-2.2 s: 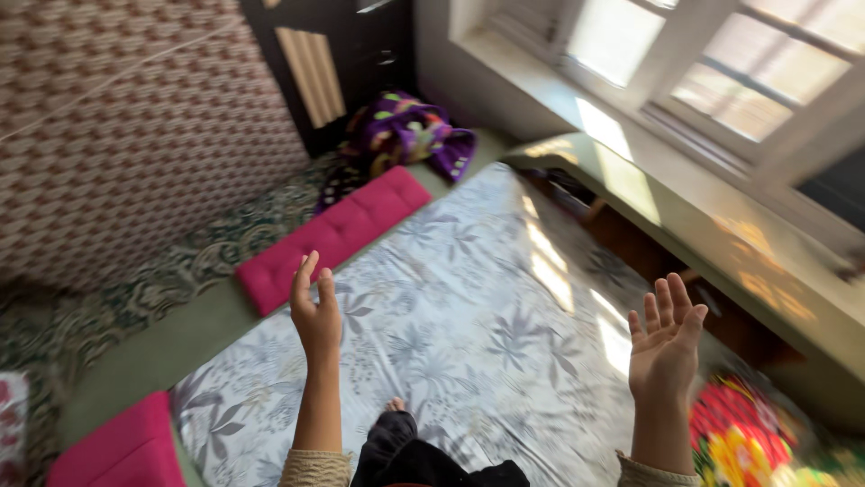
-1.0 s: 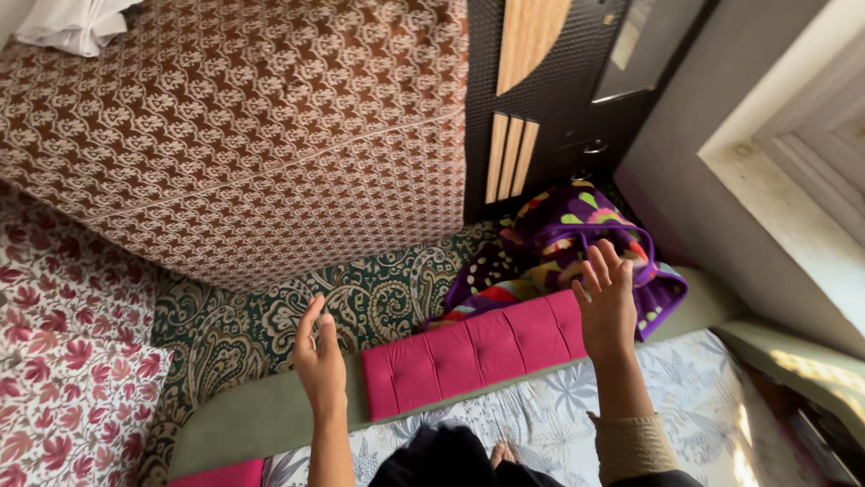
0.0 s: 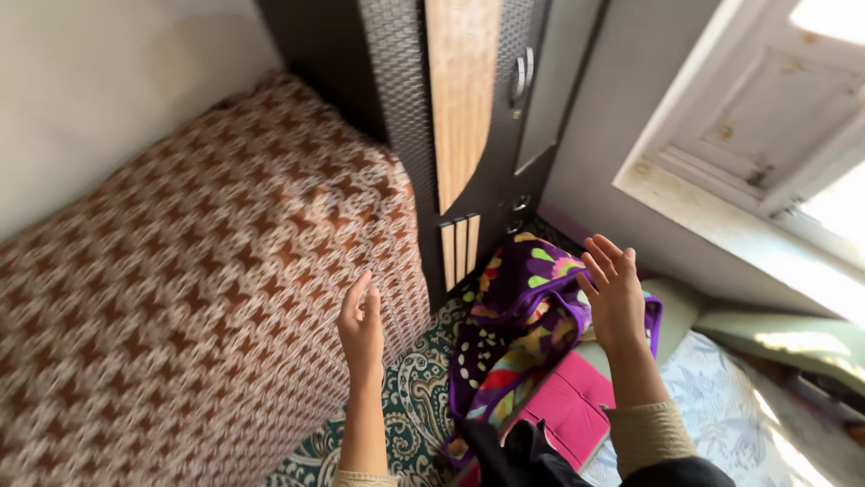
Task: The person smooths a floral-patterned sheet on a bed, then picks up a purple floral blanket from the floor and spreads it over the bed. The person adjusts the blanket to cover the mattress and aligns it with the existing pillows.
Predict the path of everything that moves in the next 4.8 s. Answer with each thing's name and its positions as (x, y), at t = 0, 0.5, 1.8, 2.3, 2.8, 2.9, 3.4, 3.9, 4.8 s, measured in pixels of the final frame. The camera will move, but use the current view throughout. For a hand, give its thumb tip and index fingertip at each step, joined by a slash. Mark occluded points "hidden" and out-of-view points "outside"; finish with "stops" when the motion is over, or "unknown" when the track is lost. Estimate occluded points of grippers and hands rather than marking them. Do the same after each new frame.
purple floral blanket: (530, 311) (530, 311) (530, 311) (563, 271) (558, 264) (563, 261) (557, 276) (584, 294) (617, 345)
left hand: (373, 290)/(369, 274) (459, 198)/(459, 192) (504, 204)/(508, 207) (504, 221)/(507, 224) (514, 219)/(510, 213) (526, 221)/(521, 205) (574, 246)/(578, 236) (638, 309)/(649, 300) (573, 314)/(575, 304)
right hand: (630, 253)/(596, 239) (643, 217)/(626, 211) (548, 243)/(548, 249) (548, 235)/(551, 240) (549, 230)/(544, 226) (559, 225)/(553, 219) (619, 257)/(610, 244) (560, 300)/(595, 321) (659, 376)/(665, 352)

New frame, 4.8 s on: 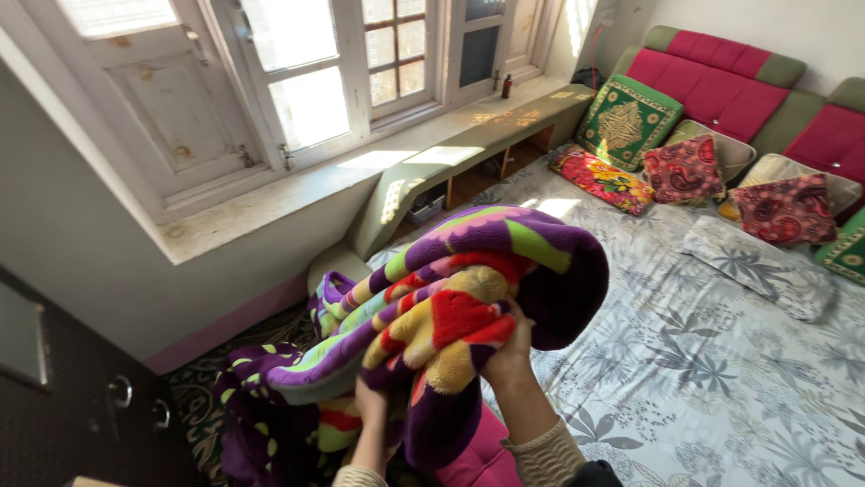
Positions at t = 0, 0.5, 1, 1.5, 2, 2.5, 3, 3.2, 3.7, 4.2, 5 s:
purple floral blanket: (412, 325) (535, 297) (568, 350) (479, 394) (479, 394) (464, 386) (459, 380) (479, 370) (528, 316) (505, 351) (480, 346)
left hand: (384, 366)/(369, 361) (481, 238)/(463, 208) (599, 303)/(596, 282) (472, 325)/(472, 317) (357, 457)/(358, 451) (390, 471)/(361, 460) (396, 389)/(397, 381) (470, 354)/(478, 350) (556, 315)/(560, 303) (413, 379)/(417, 377) (388, 393)/(376, 389)
right hand: (505, 290)/(476, 276) (718, 309)/(695, 280) (776, 354)/(753, 328) (670, 329)/(648, 323) (461, 430)/(459, 450) (440, 418)/(431, 421) (452, 400)/(452, 402) (480, 378)/(479, 377) (654, 242)/(637, 236) (531, 397)/(525, 399) (472, 365)/(463, 359)

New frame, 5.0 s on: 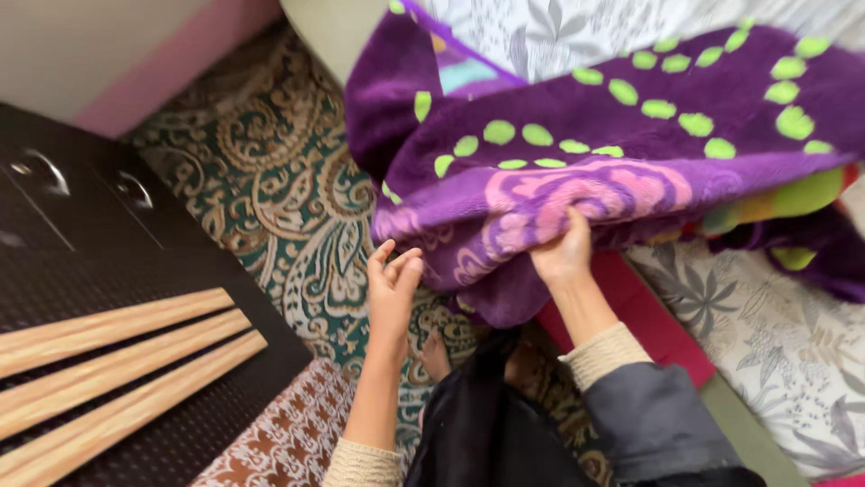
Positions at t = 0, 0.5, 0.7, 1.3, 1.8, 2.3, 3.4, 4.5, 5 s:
purple floral blanket: (581, 162) (740, 147) (863, 201) outside outside outside outside outside (803, 27)
left hand: (417, 260)/(392, 240) (593, 251)/(584, 192) (800, 18)/(793, 9) unknown
right hand: (566, 203)/(548, 187) outside unknown

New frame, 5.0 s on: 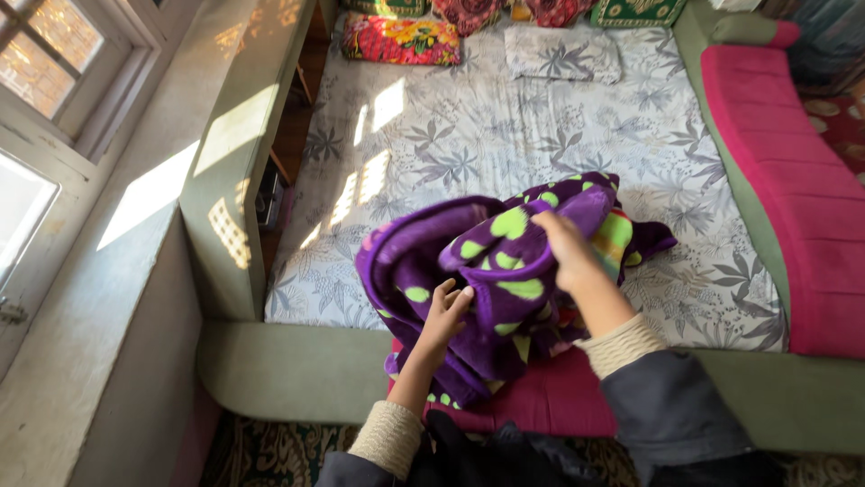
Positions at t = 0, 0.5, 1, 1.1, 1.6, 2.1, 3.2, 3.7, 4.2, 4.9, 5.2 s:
purple floral blanket: (493, 277) (479, 282) (480, 273) (482, 272) (482, 253) (470, 223) (514, 235) (538, 265) (553, 290) (545, 302) (545, 311)
left hand: (467, 292)/(452, 283) (402, 330)/(403, 330) (424, 349)/(416, 367) (427, 332)/(412, 352) (437, 299)/(432, 295) (396, 269)/(401, 271) (477, 292)/(470, 292) (468, 316)/(463, 321) (364, 311)/(378, 291) (533, 331)/(520, 322) (490, 308)/(464, 304)
right hand: (535, 217)/(526, 220) (544, 281)/(544, 273) (534, 334)/(540, 329) (532, 328)/(534, 325) (512, 285)/(523, 287) (484, 225)/(485, 214) (503, 285)/(490, 272) (641, 317)/(614, 323) (762, 309)/(724, 317) (606, 376)/(598, 369) (642, 405)/(633, 395)

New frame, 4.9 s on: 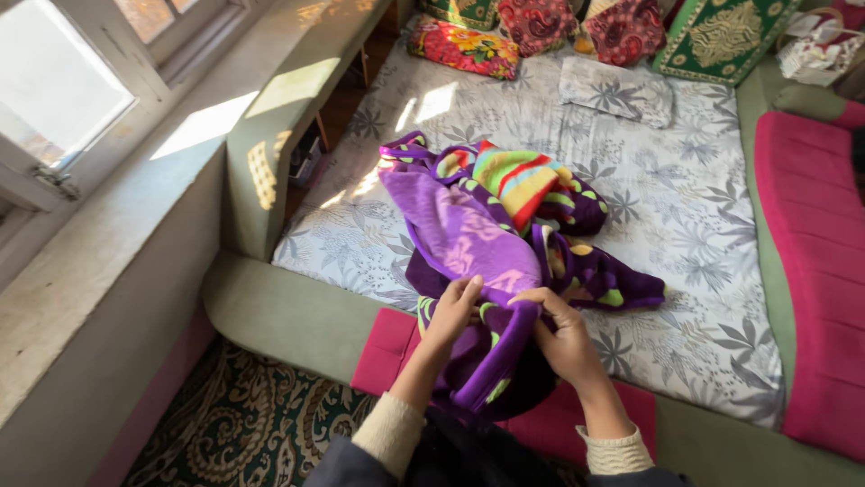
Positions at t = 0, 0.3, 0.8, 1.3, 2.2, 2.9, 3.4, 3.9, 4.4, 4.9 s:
purple floral blanket: (493, 250) (495, 263) (511, 256) (511, 268) (535, 274) (519, 286) (518, 291) (534, 264) (524, 262) (518, 275)
left hand: (481, 282)/(477, 280) (454, 261)/(436, 259) (557, 346)/(573, 315) (447, 284)/(461, 292) (509, 277)/(523, 288) (337, 333)/(356, 322) (487, 239)/(494, 209) (559, 282)/(536, 239) (527, 319)/(535, 288) (517, 292)/(510, 261)
right hand: (521, 314)/(515, 306) (543, 342)/(537, 331) (553, 297)/(549, 260) (541, 339)/(544, 336) (542, 344)/(545, 331) (592, 325)/(591, 313) (599, 266)/(610, 210) (503, 311)/(505, 291) (555, 243)/(550, 249) (519, 276)/(525, 258)

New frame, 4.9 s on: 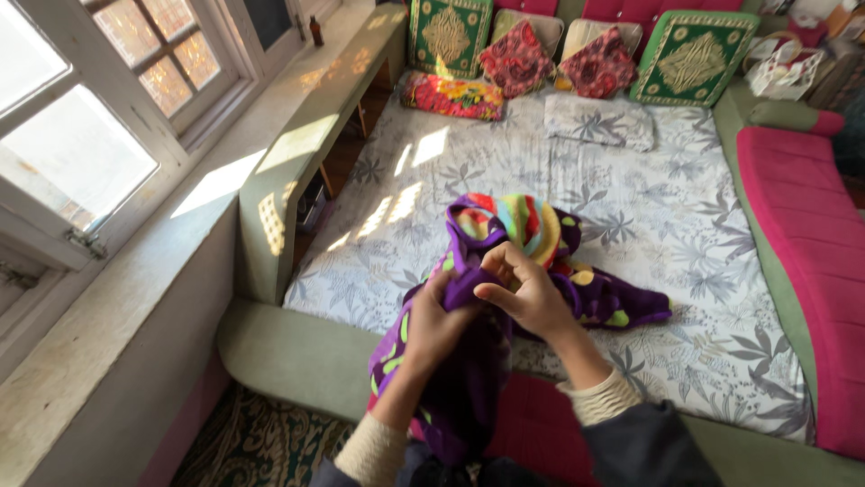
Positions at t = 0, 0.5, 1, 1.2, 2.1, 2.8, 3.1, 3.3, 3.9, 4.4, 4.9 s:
purple floral blanket: (480, 291) (497, 284) (442, 260) (418, 265) (353, 255) (345, 196) (363, 239) (367, 240) (352, 238) (348, 216) (377, 218)
left hand: (481, 306)/(473, 279) (474, 317)/(473, 288) (337, 268)/(338, 259) (268, 263)/(269, 250) (143, 260)/(144, 251) (177, 134)/(175, 125) (182, 210)/(178, 203) (172, 239)/(163, 235) (300, 304)/(305, 282) (255, 270)/(250, 254) (271, 226)/(258, 214)
right hand: (477, 291)/(483, 275) (476, 314)/(475, 303) (388, 293)/(393, 275) (400, 334)/(402, 328) (348, 252)/(342, 244) (391, 200)/(392, 191) (339, 247)/(346, 239) (309, 272)/(315, 261) (287, 297)/(297, 287) (369, 262)/(360, 239) (474, 238)/(471, 231)

